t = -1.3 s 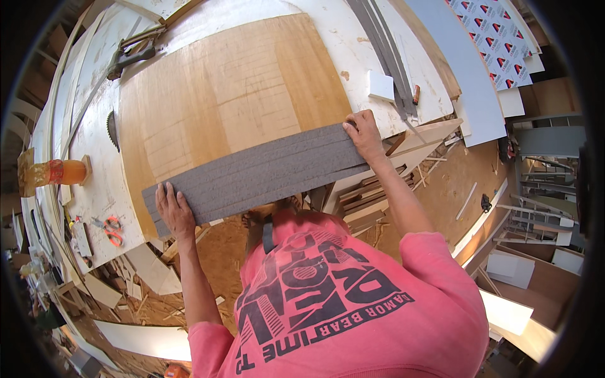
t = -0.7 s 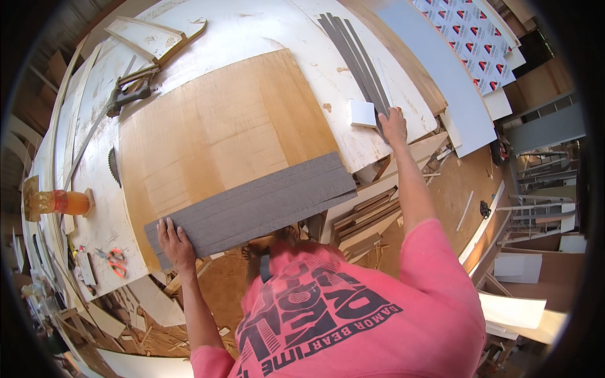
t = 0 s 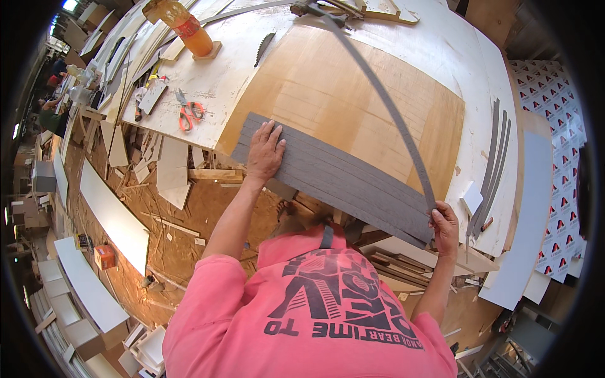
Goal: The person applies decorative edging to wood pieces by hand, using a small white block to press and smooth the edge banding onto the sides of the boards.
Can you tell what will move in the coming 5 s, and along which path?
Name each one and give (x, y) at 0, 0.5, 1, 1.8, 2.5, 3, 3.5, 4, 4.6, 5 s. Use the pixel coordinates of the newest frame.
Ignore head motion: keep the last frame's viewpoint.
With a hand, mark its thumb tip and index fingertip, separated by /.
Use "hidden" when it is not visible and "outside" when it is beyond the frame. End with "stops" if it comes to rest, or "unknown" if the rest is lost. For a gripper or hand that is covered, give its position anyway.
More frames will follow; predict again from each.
gray edge banding strip: (389, 104) (346, 145) (351, 148) (349, 154) stops
gray edge banding strip: hidden hidden hidden hidden (490, 166) (489, 164) (495, 161) (352, 112) (350, 134) (345, 139)
gray edge banding strip: hidden hidden hidden hidden (492, 168) (491, 165) (502, 161) (356, 105) (361, 127) (357, 131)
left hand: (283, 142)/(279, 127) (282, 135)/(278, 121) (289, 129)/(288, 116) (281, 130)/(281, 118) (278, 130)/(278, 117) (280, 130)/(281, 118) (285, 131)/(284, 118) (289, 130)/(288, 118) stops
right hand: (437, 211)/(436, 202) (437, 201)/(433, 196) (443, 199)/(439, 194) (430, 199)/(434, 195) (473, 213)/(480, 212) (471, 220)/(477, 220) (488, 205)/(486, 197) (416, 199)/(418, 184) (442, 196)/(441, 190) (443, 196)/(441, 190)

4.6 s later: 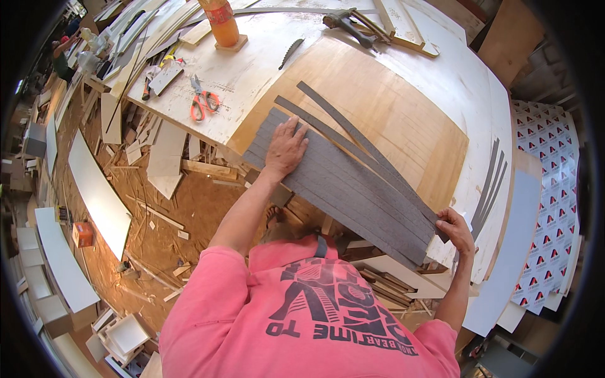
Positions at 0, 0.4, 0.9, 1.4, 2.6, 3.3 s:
left hand: (306, 140)/(306, 125) (307, 141)/(308, 125) (302, 141)/(305, 127) (300, 140)/(303, 126) (306, 139)/(306, 124) (308, 126)/(310, 114)
right hand: (438, 224)/(437, 218) (438, 224)/(437, 218) (433, 214)/(433, 209) (432, 219)/(433, 212) (449, 209)/(445, 205) (437, 209)/(435, 205)

